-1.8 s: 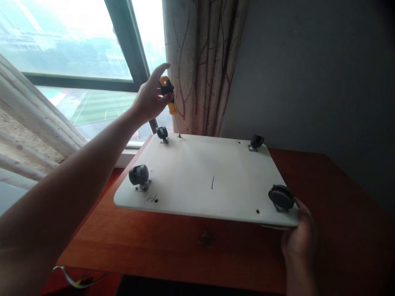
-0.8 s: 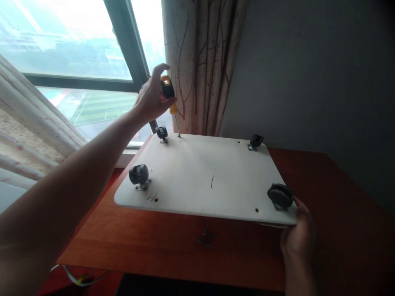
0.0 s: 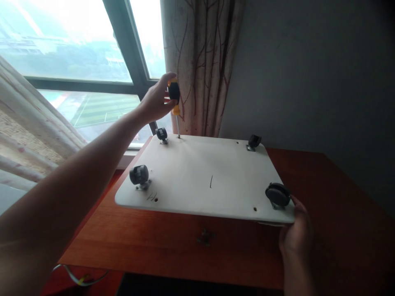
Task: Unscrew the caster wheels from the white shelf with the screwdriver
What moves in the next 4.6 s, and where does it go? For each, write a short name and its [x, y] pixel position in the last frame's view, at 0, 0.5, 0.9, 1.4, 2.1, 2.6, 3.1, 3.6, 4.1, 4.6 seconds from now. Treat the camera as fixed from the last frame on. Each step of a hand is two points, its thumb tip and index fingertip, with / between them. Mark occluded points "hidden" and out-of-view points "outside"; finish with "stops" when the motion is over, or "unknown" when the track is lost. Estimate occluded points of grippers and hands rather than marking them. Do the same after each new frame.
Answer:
yellow and black screwdriver: [175, 103] [174, 103] [173, 103] [167, 96] [172, 235] [167, 241] [170, 243] [171, 242] [172, 241] [174, 240]
single metal screw: [179, 136] [179, 136] [179, 136] [179, 136] [179, 136] [178, 135] [191, 166] [213, 218] [208, 234] hidden
right hand: [296, 206]/[290, 197] [296, 205]/[290, 197] [296, 205]/[290, 196] [295, 205]/[289, 196] [263, 176]/[259, 168] [173, 138]/[178, 131] unknown

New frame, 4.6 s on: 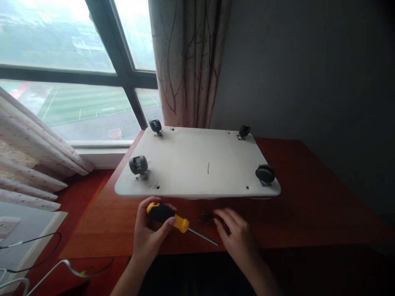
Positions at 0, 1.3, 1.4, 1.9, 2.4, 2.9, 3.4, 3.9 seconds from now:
yellow and black screwdriver: [177, 221] [249, 244] [250, 246] [248, 236] [230, 218] [220, 217] stops
bunch of metal screws: [205, 218] [207, 218] [206, 219] hidden hidden hidden hidden [166, 217]
left hand: [174, 215]/[159, 202] [205, 230]/[210, 223] [206, 226]/[211, 218] [201, 221]/[206, 219] [174, 220]/[180, 216] [167, 221]/[174, 217] [166, 222]/[174, 216] [130, 203]/[131, 201]
right hand: [220, 219]/[212, 214] [250, 233]/[240, 242] [250, 238]/[240, 240] [251, 241]/[245, 237] [239, 223]/[231, 216] [228, 219]/[220, 212] [231, 220]/[224, 208] [294, 204]/[281, 196]

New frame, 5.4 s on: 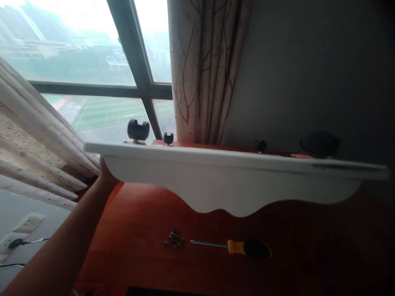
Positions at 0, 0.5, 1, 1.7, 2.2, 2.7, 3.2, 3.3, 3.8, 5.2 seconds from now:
white shelf board with casters: hidden [211, 159] [210, 170] [211, 171] [210, 170] stops
white scalloped rail: hidden [216, 196] [216, 194] [217, 194] [216, 192] [214, 189] [213, 191] [214, 190] [214, 189] [213, 175]
white scalloped rail: hidden [215, 110] [210, 134] stops

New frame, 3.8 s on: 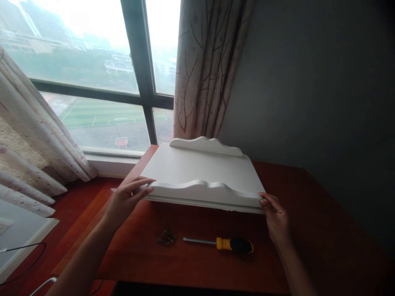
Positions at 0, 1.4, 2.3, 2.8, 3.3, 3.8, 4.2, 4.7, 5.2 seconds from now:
white scalloped rail: [206, 192] [207, 180] [204, 182] stops
left hand: [152, 189]/[154, 182] [158, 179]/[160, 173] [171, 143]/[169, 141] [175, 144]/[174, 141] stops
right hand: [262, 201]/[259, 195] [252, 188]/[249, 183] [241, 153]/[242, 151] [237, 151]/[238, 149] [237, 151]/[239, 149] [237, 151]/[239, 147] stops

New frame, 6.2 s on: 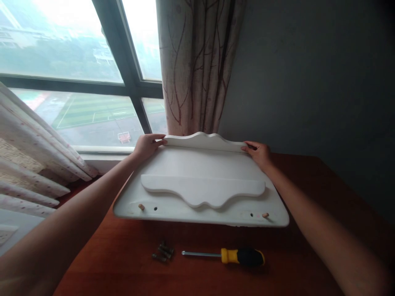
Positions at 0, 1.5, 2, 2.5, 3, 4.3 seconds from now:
left hand: [166, 141]/[164, 137] [163, 143]/[163, 139] [155, 142]/[158, 139] [158, 136]/[154, 136] [171, 142]/[169, 138] [170, 142]/[168, 139]

